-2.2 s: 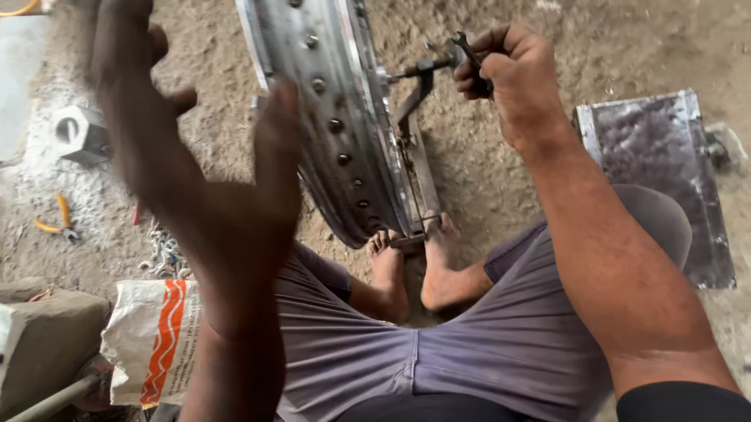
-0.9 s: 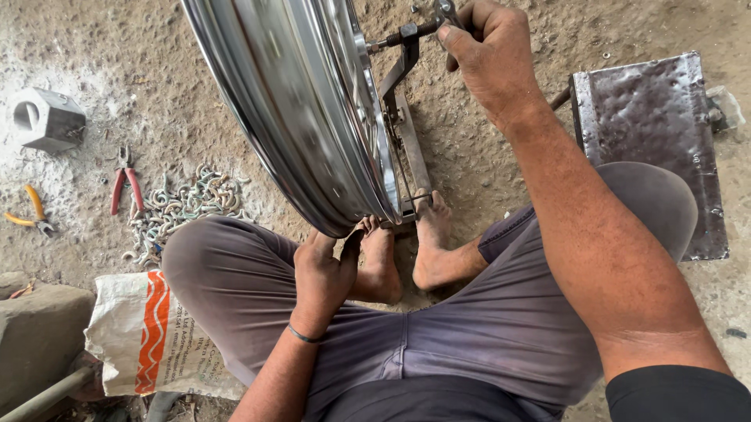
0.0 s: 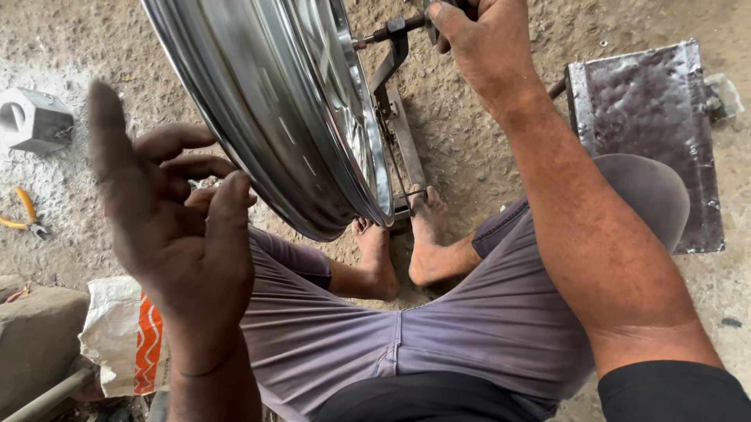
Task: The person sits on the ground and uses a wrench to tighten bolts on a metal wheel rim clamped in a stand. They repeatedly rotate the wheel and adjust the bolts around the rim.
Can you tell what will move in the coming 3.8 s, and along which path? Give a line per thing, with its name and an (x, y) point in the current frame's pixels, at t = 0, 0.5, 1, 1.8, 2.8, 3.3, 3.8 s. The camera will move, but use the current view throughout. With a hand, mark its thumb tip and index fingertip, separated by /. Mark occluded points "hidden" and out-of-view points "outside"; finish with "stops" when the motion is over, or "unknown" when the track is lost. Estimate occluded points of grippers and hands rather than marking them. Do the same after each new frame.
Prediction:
left hand: (241, 184)/(151, 131) (275, 179)/(180, 110) (284, 185)/(190, 124) (291, 182)/(207, 117) (269, 161)/(246, 145) (204, 96)/(199, 96) (258, 199)/(242, 169)
right hand: (436, 10)/(442, 20) (430, 6)/(438, 17) (432, 14)/(438, 24) (429, 11)/(437, 23) (428, 9)/(438, 27) (452, 13)/(443, 33) (403, 77)/(399, 69)

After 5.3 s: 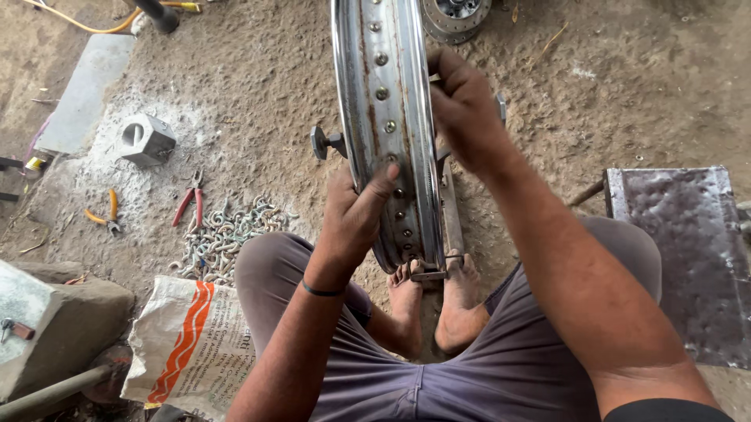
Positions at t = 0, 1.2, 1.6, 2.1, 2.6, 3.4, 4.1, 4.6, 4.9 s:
chrome spoked wheel rim: (385, 117) (392, 123) (388, 141) (381, 132) (387, 133) stops
small metal spoke wrench: (434, 79) hidden hidden hidden (442, 138) hidden hidden hidden hidden
left hand: (392, 168)/(401, 168) (387, 136)/(395, 149) (382, 135)/(389, 152) (376, 127)/(386, 139) (378, 149)/(383, 165) (384, 147)/(387, 152) (387, 158)/(390, 150) (384, 158)/(386, 154) (391, 166)/(388, 149)
right hand: (416, 83)/(416, 91) (422, 55)/(427, 101) (444, 155)/(462, 196) (434, 126)/(435, 142) (447, 137)/(448, 153) (431, 121)/(438, 129) (437, 102)/(441, 120) (443, 117)/(446, 152) (449, 59)/(444, 94)

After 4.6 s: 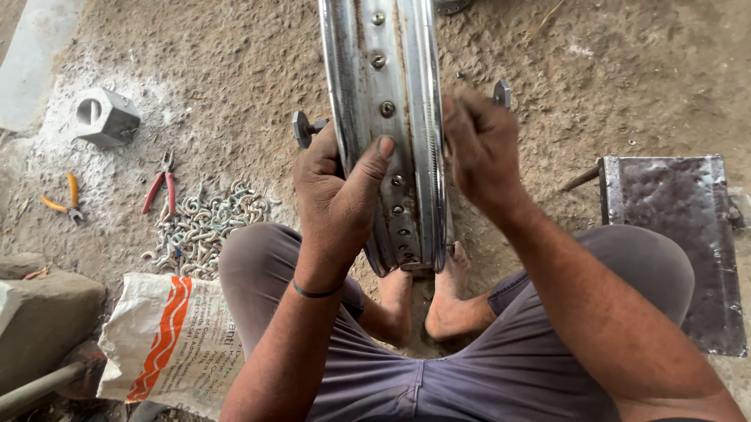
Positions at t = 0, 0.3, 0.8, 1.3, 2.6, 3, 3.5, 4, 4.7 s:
chrome spoked wheel rim: (387, 121) (393, 117) (390, 123) (388, 117) (386, 113) (384, 114) (384, 112) (385, 114) (404, 121)
left hand: (387, 142)/(387, 137) (395, 151)/(391, 131) (383, 130)/(386, 125) (384, 130)/(383, 139) (385, 151)/(390, 162) (376, 138)/(383, 146) (380, 133)/(383, 149) (382, 140)/(387, 143) (393, 125)/(398, 143)
right hand: (450, 97)/(450, 135) (461, 29)/(451, 70) (433, 144)/(416, 170) (427, 130)/(433, 178) (461, 12)/(429, 68) (442, 100)/(451, 115) (429, 118)/(437, 163) (449, 7)/(411, 52) (483, 82)/(471, 123)

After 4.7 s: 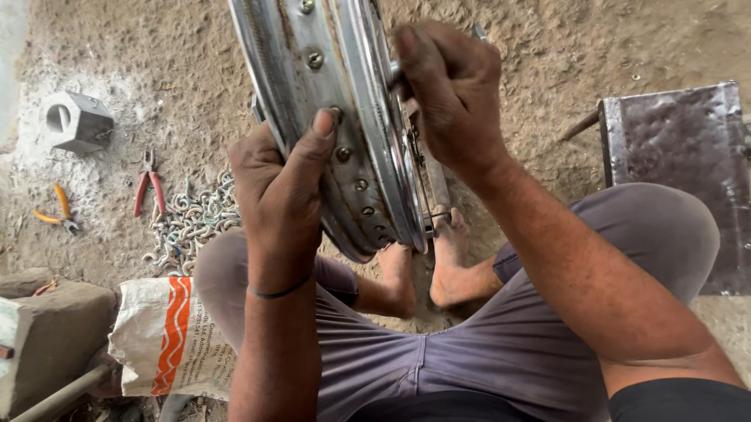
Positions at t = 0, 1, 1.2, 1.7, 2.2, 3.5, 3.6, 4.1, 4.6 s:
chrome spoked wheel rim: (334, 111) (335, 121) (335, 125) (335, 127) (331, 132) (323, 140) stops
small metal spoke wrench: (395, 73) (443, 153) (439, 160) (431, 149) (426, 150) hidden hidden hidden hidden
left hand: (322, 119)/(334, 136) (355, 236)/(356, 236) (378, 259)/(380, 239) (393, 241)/(393, 232) (389, 238)/(388, 229) (385, 243)/(385, 236) stops
right hand: (416, 53)/(420, 98) (451, 155)/(442, 153) (447, 158)/(439, 155) (437, 150)/(433, 146) (422, 156)/(422, 146) (411, 162)/(419, 162) stops

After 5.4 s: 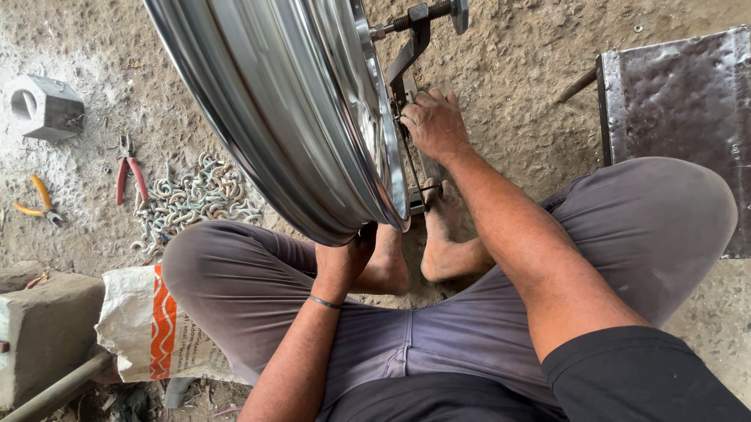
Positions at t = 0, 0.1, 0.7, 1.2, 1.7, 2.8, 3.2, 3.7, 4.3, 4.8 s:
chrome spoked wheel rim: (293, 111) (293, 111) (294, 112) (290, 111) (290, 112) (290, 114) (291, 113) (287, 106) (285, 101) (284, 94)
left hand: (372, 217)/(372, 213) (372, 217)/(371, 213) (371, 217)/(370, 212) (372, 216)/(371, 214) (370, 217)/(369, 213) (370, 217)/(368, 215) (370, 216)/(370, 214) (370, 220)/(369, 210) (366, 236)/(363, 224) (339, 223)/(340, 211)

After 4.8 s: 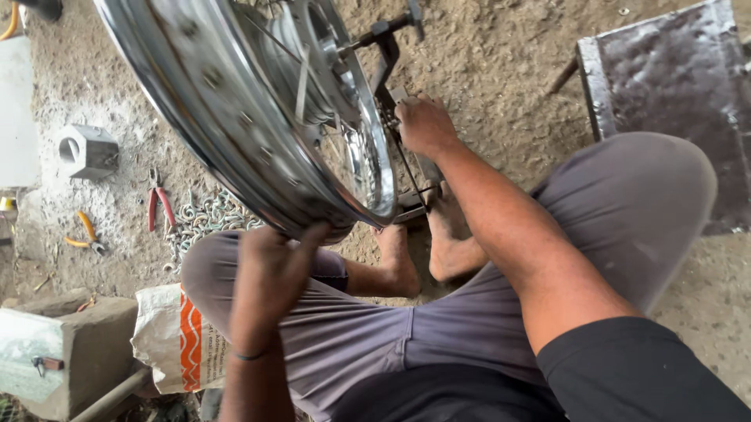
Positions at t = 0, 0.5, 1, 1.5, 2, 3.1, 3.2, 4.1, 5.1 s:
chrome spoked wheel rim: (264, 108) (254, 115) (232, 118) (219, 137) (225, 144) (245, 111) (255, 120) (270, 105) (266, 128)
small metal spoke wrench: hidden (370, 157) (311, 157) (292, 124) (302, 114) hidden hidden hidden hidden
left hand: (323, 222)/(325, 211) (300, 215)/(287, 197) (256, 201)/(272, 194) (240, 196)/(249, 190) (237, 186)/(253, 193) (276, 160)/(296, 162) (283, 163)/(304, 157) (285, 151)/(313, 151) (286, 164)/(321, 157)
right hand: (404, 127)/(404, 120) (387, 158)/(379, 147) (312, 170)/(300, 151) (267, 69)/(275, 98) (297, 102)/(327, 126) (342, 130)/(356, 157) (337, 144)/(337, 169) (361, 148)/(389, 169) (361, 131)/(353, 153)

